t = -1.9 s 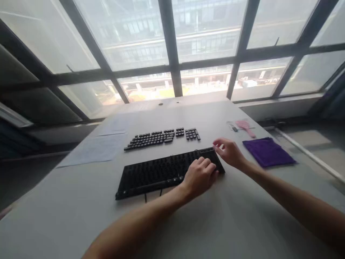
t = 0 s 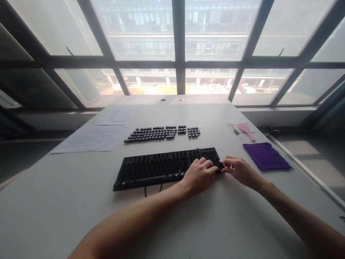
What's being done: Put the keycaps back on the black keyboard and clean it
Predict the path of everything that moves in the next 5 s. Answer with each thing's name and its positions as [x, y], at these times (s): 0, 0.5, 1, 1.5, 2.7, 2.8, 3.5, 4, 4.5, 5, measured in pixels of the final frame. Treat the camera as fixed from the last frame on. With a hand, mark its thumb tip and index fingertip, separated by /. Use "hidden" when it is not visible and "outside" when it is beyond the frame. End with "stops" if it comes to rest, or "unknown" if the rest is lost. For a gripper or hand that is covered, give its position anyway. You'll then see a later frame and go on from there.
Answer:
black keycap: [126, 141] [126, 141] [126, 141] [126, 141] [124, 144] [124, 145] [118, 159] [121, 185] [121, 187] [120, 191]
black keycap: hidden hidden hidden [128, 142] [132, 141] [132, 141] [129, 142] [122, 152] [129, 177] [131, 182]
left hand: [215, 174]/[217, 171] [215, 174]/[218, 171] [213, 169]/[215, 168] [126, 163]/[130, 157] [126, 145]/[129, 141] [126, 146]/[129, 142] [118, 161]/[118, 159] [121, 186]/[124, 183] [121, 187]/[124, 187] [121, 193]/[126, 190]
right hand: [222, 169]/[219, 167] [222, 171]/[219, 166] [223, 167]/[221, 168] [224, 160]/[222, 156] [138, 142]/[138, 143] [133, 145]/[134, 144] [132, 144]/[133, 146] [126, 152]/[123, 153] [134, 179]/[130, 176] [137, 183]/[132, 181]

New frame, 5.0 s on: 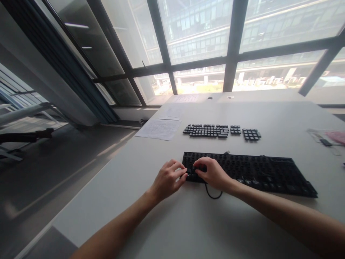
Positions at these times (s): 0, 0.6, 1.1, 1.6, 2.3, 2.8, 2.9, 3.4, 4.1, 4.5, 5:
black keycap: [194, 168] [194, 170] [194, 170] [193, 171] [192, 173] [192, 172] [192, 170] [191, 171] [191, 173] stops
left hand: [186, 175]/[188, 173] [189, 177]/[190, 172] [187, 176]/[187, 169] [187, 174]/[188, 168] [187, 174]/[189, 169] [186, 174]/[189, 169] [186, 174]/[189, 169] [186, 174]/[189, 169] [186, 174]/[190, 169] [187, 174]/[189, 170] [184, 167]/[187, 163]
right hand: [197, 171]/[194, 168] [198, 170]/[195, 169] [197, 170]/[195, 169] [196, 170]/[194, 171] [194, 171]/[195, 176] [196, 170]/[193, 173] [196, 168]/[192, 170] [195, 169]/[192, 172] [194, 174]/[192, 176] [194, 174]/[194, 177] [200, 162]/[195, 162]

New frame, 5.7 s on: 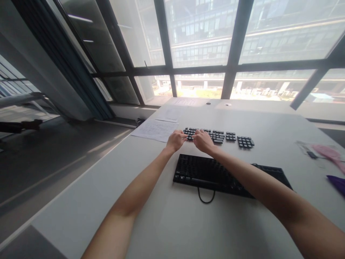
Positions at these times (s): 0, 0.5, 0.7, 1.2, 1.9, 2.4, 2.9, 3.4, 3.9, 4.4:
black keycap: [187, 137] [186, 140] [184, 140] [191, 163] [193, 174] [193, 175] [193, 178] [194, 179] [193, 179] hidden
black keycap: [193, 137] [189, 139] [188, 140] [197, 161] [198, 172] [196, 175] [196, 177] [196, 178] [196, 178] hidden
left hand: [186, 139]/[188, 137] [187, 140]/[188, 140] [186, 140]/[187, 141] [191, 162]/[190, 163] [193, 174]/[194, 175] [192, 177]/[194, 178] [193, 181]/[195, 178] [194, 181]/[194, 178] [193, 179]/[194, 179] [189, 144]/[191, 143]
right hand: [194, 139]/[193, 140] [189, 140]/[190, 141] [188, 140]/[188, 142] [199, 162]/[198, 163] [201, 172]/[198, 173] [197, 175]/[197, 179] [197, 178]/[197, 181] [197, 178]/[198, 182] [197, 178]/[197, 181] [203, 144]/[200, 145]

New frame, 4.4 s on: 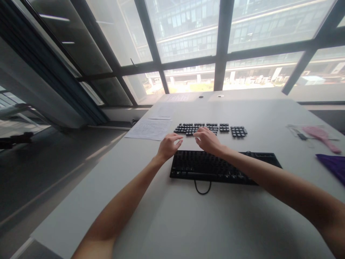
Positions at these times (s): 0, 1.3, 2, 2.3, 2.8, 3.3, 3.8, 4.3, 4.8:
black keycap: hidden [187, 153] [197, 169] [198, 170] [197, 172] [197, 172] [197, 172] hidden hidden
black keycap: hidden [196, 149] [201, 167] [201, 169] [200, 172] [200, 172] [200, 172] hidden hidden
left hand: [182, 140]/[184, 138] [187, 154]/[188, 153] [196, 169]/[199, 170] [197, 170]/[199, 173] [198, 172]/[199, 175] [197, 172]/[199, 175] [197, 171]/[199, 173] [191, 134]/[193, 132] [191, 135]/[193, 137]
right hand: [196, 139]/[194, 139] [199, 148]/[198, 149] [203, 168]/[201, 169] [203, 169]/[201, 171] [200, 173]/[202, 175] [202, 173]/[204, 177] [202, 172]/[202, 175] [201, 134]/[200, 136] [197, 135]/[196, 138]

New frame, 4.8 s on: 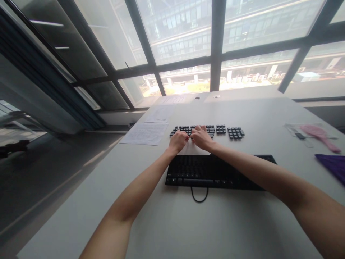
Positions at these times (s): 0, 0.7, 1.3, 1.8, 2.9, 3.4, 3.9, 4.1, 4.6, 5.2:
black keycap: [188, 138] [202, 171] [204, 175] [204, 177] [204, 178] [204, 177] [203, 178] [203, 178] hidden hidden
black keycap: [191, 137] [206, 163] [208, 174] [207, 176] [207, 177] [207, 176] [207, 177] [207, 177] hidden hidden
left hand: [187, 139]/[190, 140] [202, 171]/[202, 173] [204, 175]/[204, 177] [204, 177]/[204, 179] [204, 178]/[205, 182] [204, 178]/[204, 182] [204, 178]/[203, 183] [201, 174]/[205, 175] [192, 138]/[194, 136] [195, 139]/[197, 140]
right hand: [193, 138]/[193, 141] [208, 164]/[207, 166] [210, 174]/[209, 176] [207, 177]/[208, 180] [209, 178]/[210, 182] [209, 178]/[211, 183] [209, 179]/[211, 183] [211, 176]/[208, 178] [208, 139]/[206, 140] [198, 137]/[199, 141]

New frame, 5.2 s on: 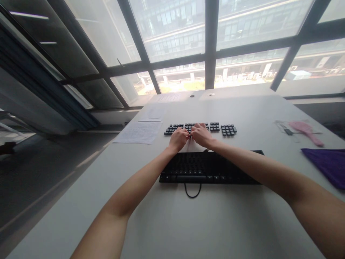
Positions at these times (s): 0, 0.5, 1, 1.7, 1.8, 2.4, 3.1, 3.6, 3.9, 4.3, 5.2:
black keycap: [189, 136] [196, 151] [206, 171] [207, 173] [207, 173] [208, 174] [207, 175] hidden hidden hidden hidden
black keycap: [192, 135] [202, 147] [211, 170] [210, 172] [210, 173] [211, 174] [211, 175] hidden hidden hidden hidden
black keycap: hidden hidden hidden hidden hidden hidden hidden hidden [197, 134] [196, 134] [218, 172]
wide black keycap: hidden hidden hidden hidden hidden [203, 135] [203, 135] [203, 135] [203, 135] [202, 137] [229, 155]
left hand: [189, 137]/[191, 138] [195, 151]/[196, 150] [206, 171]/[209, 172] [208, 174]/[209, 176] [208, 174]/[209, 176] [209, 175]/[209, 178] [208, 176]/[208, 179] [195, 134]/[196, 132] [197, 136]/[198, 136] [194, 135]/[196, 136] [220, 172]/[219, 170]
right hand: [192, 135]/[193, 138] [202, 147]/[202, 149] [213, 170]/[211, 171] [211, 173]/[211, 176] [211, 173]/[211, 176] [212, 176]/[212, 179] [212, 176]/[212, 179] [208, 136]/[206, 136] [204, 136]/[204, 137] [204, 137]/[203, 139] [231, 158]/[230, 158]

